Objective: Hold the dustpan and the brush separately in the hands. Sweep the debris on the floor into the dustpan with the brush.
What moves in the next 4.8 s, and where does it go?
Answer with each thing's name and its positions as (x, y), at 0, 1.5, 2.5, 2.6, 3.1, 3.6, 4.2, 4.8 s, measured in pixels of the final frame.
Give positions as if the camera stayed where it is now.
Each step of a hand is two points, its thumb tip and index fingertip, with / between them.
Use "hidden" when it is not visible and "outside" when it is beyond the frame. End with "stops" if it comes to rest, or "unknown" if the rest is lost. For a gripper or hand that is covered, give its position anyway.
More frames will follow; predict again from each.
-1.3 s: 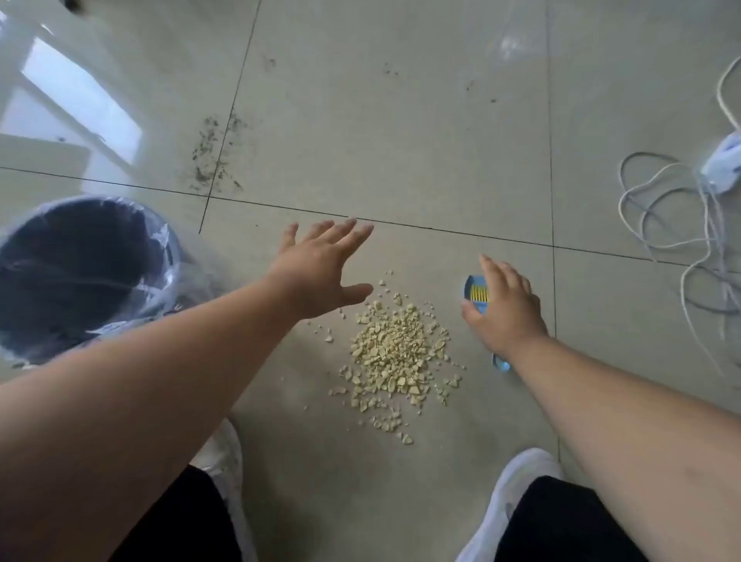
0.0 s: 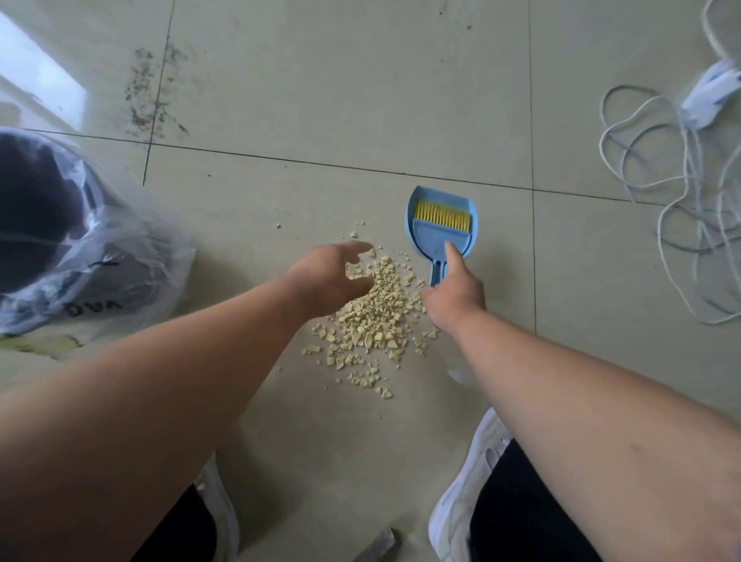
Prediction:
small blue dustpan: (441, 220) (301, 233) (237, 268) (229, 284) (185, 325) (198, 340) (215, 341) (210, 349)
blue hand brush with yellow bristles: (441, 229) (309, 243) (304, 258) (300, 270) (269, 325) (281, 332) (315, 333) (301, 353)
left hand: (374, 282)/(369, 243) (315, 284)/(330, 272) (222, 310)/(230, 299) (210, 326)/(221, 316) (146, 333)/(154, 339) (163, 355)/(164, 353) (173, 339)/(176, 345) (171, 353)/(175, 350)
right hand: (431, 289)/(453, 240) (304, 331)/(311, 290) (329, 278)/(322, 269) (325, 284)/(320, 278) (291, 329)/(288, 317) (304, 332)/(298, 326) (338, 334)/(335, 322) (326, 349)/(321, 342)

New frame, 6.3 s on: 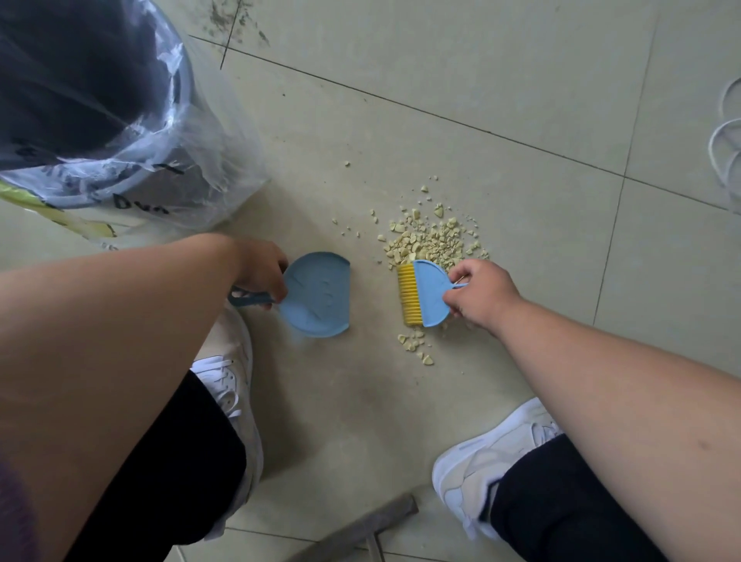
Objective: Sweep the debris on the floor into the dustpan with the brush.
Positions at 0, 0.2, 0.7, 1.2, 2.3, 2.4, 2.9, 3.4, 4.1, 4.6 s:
small blue dustpan: (315, 294) (310, 286) (283, 266) (276, 249) (288, 243) (282, 241) (296, 223) (330, 216) (334, 193) (341, 229)
blue hand brush with yellow bristles: (425, 293) (427, 288) (355, 250) (344, 226) (377, 237) (363, 223) (336, 171) (412, 212) (403, 179) (435, 215)
left hand: (274, 298)/(279, 296) (269, 285)/(273, 289) (238, 272)/(240, 283) (231, 267)/(239, 267) (242, 268)/(246, 289) (238, 265)/(243, 276) (262, 252)/(265, 263) (294, 240)/(302, 240) (298, 220)/(303, 215) (300, 245)/(310, 240)
right hand: (452, 300)/(451, 287) (453, 297)/(454, 284) (382, 258)/(384, 249) (372, 227)/(372, 222) (397, 249)/(401, 247) (382, 233)/(386, 233) (359, 177)/(360, 174) (435, 227)/(432, 226) (424, 191)/(422, 190) (450, 238)/(436, 240)

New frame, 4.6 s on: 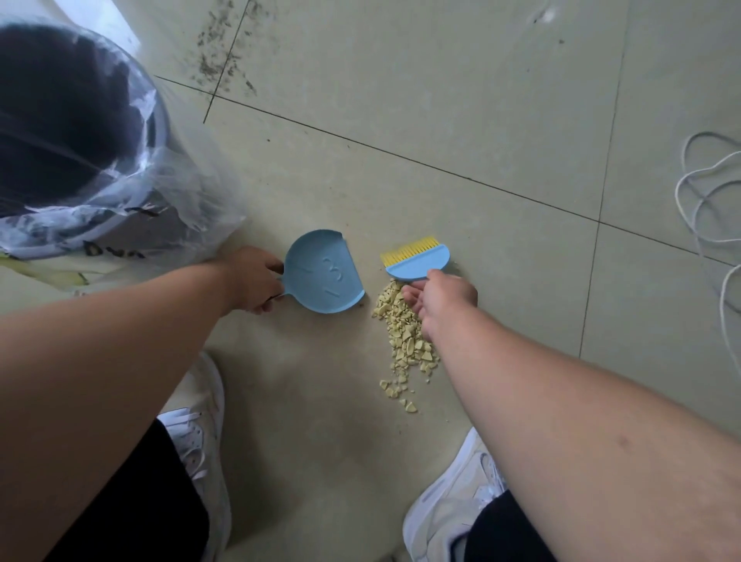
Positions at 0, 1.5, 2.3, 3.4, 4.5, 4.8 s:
small blue dustpan: (322, 272) (332, 275) (311, 288) (304, 292) (309, 295) (313, 294)
blue hand brush with yellow bristles: (417, 260) (462, 248) (466, 263) (385, 251) (486, 277) (507, 293)
left hand: (279, 288)/(290, 283) (293, 283)/(294, 269) (273, 292)/(280, 276) (271, 295)/(278, 286) (270, 296)/(283, 290) (273, 293)/(286, 289)
right hand: (432, 282)/(418, 284) (474, 260)/(467, 252) (481, 273)/(478, 266) (403, 253)/(393, 247) (501, 271)/(499, 280) (519, 289)/(520, 298)

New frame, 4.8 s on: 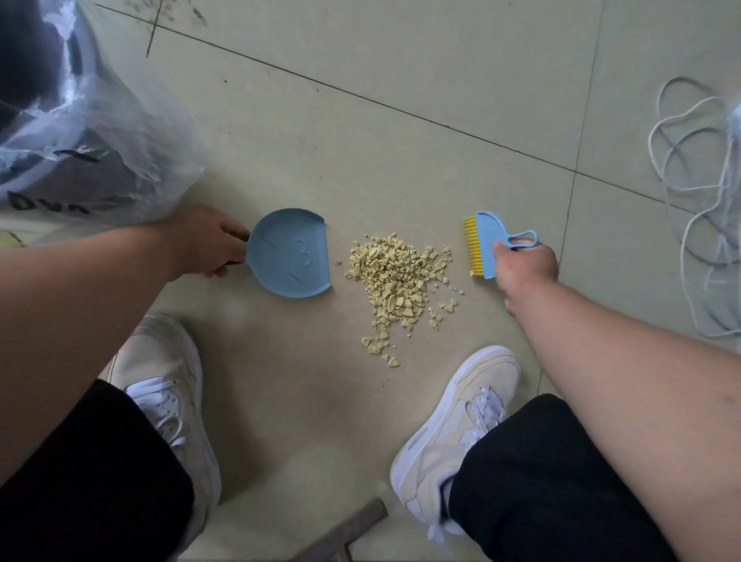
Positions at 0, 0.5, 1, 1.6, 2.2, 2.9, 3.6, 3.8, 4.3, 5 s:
small blue dustpan: (288, 253) (300, 253) (297, 254) (302, 258) (289, 273) (292, 272) (289, 274) (308, 272) (342, 278) (291, 317)
blue hand brush with yellow bristles: (486, 245) (445, 246) (495, 284) (448, 268) (469, 310) (439, 293) (457, 282) (427, 262) (429, 257) (389, 350)
left hand: (244, 253)/(258, 249) (257, 253)/(270, 248) (252, 250)/(265, 245) (260, 253)/(271, 250) (249, 269)/(257, 268) (247, 266)/(258, 265) (240, 269)/(240, 273) (258, 267)/(261, 270) (293, 271)/(298, 278) (239, 302)/(252, 301)
right hand: (499, 241)/(499, 249) (462, 242)/(462, 251) (508, 282)/(507, 289) (459, 273)/(457, 276) (477, 314)/(475, 319) (444, 295)/(443, 301) (459, 293)/(461, 296) (435, 273)/(438, 273) (442, 265)/(444, 265) (406, 344)/(406, 347)

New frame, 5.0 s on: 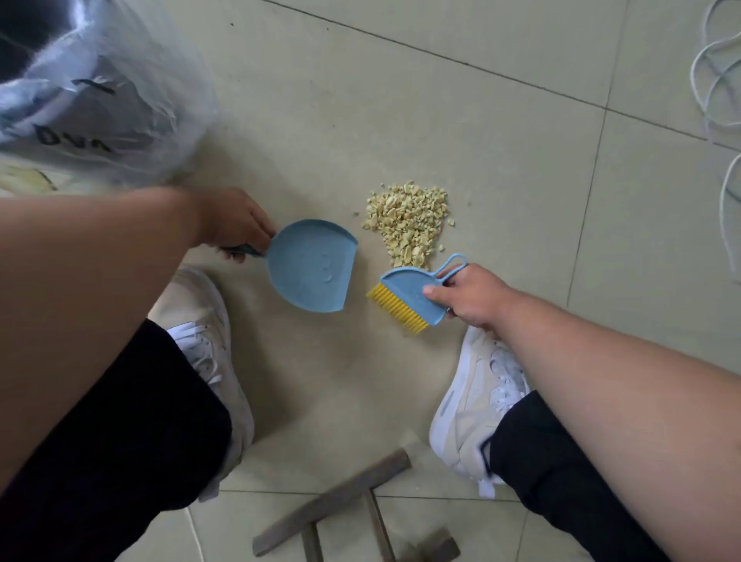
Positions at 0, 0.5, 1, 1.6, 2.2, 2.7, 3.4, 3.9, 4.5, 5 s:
small blue dustpan: (311, 265) (316, 261) (313, 269) (313, 271) (311, 273) (312, 271) (315, 273) (317, 263) (305, 229) (327, 220)
blue hand brush with yellow bristles: (409, 298) (406, 283) (420, 278) (431, 262) (445, 306) (443, 252) (465, 271) (444, 236) (485, 186) (451, 184)
left hand: (261, 251)/(273, 250) (272, 245)/(283, 247) (271, 250)/(282, 254) (270, 251)/(284, 253) (269, 255)/(279, 258) (271, 253)/(280, 258) (278, 255)/(286, 257) (270, 247)/(271, 255) (256, 224)/(255, 233) (286, 222)/(287, 219)
right hand: (426, 291)/(426, 294) (421, 272)/(425, 272) (434, 271)/(438, 272) (443, 256)/(451, 249) (468, 291)/(472, 291) (473, 236)/(476, 238) (488, 251)/(489, 254) (469, 225)/(458, 221) (494, 199)/(497, 199) (460, 203)/(459, 196)

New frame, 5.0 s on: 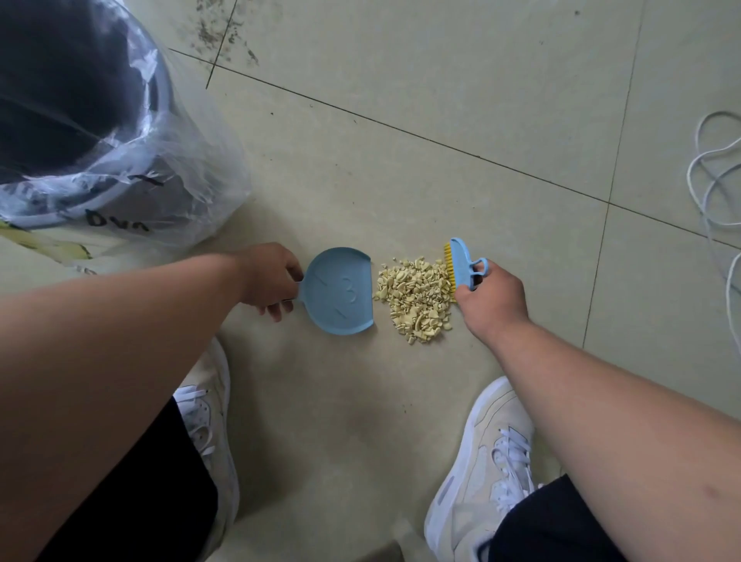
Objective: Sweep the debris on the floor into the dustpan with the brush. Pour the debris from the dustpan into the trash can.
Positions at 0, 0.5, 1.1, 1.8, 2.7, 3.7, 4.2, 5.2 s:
small blue dustpan: (338, 291) (346, 289) (350, 292) (339, 301) (339, 311) (360, 211) outside outside
blue hand brush with yellow bristles: (460, 267) (447, 272) (394, 278) (474, 297) (383, 300) (448, 175) outside outside
pile of pale yellow debris: (416, 298) (413, 298) (380, 292) (364, 302) (358, 311) (381, 210) (220, 6) (35, 129)
left hand: (298, 291)/(300, 287) (301, 289)/(307, 281) (302, 291)/(313, 286) (293, 292)/(277, 308) (290, 300)/(284, 315) (297, 225)/(289, 242) outside outside
right hand: (468, 285)/(467, 279) (459, 290)/(458, 291) (407, 299)/(405, 298) (487, 315)/(487, 318) (376, 323)/(384, 318) (462, 192)/(472, 206) outside (22, 12)/(56, 49)

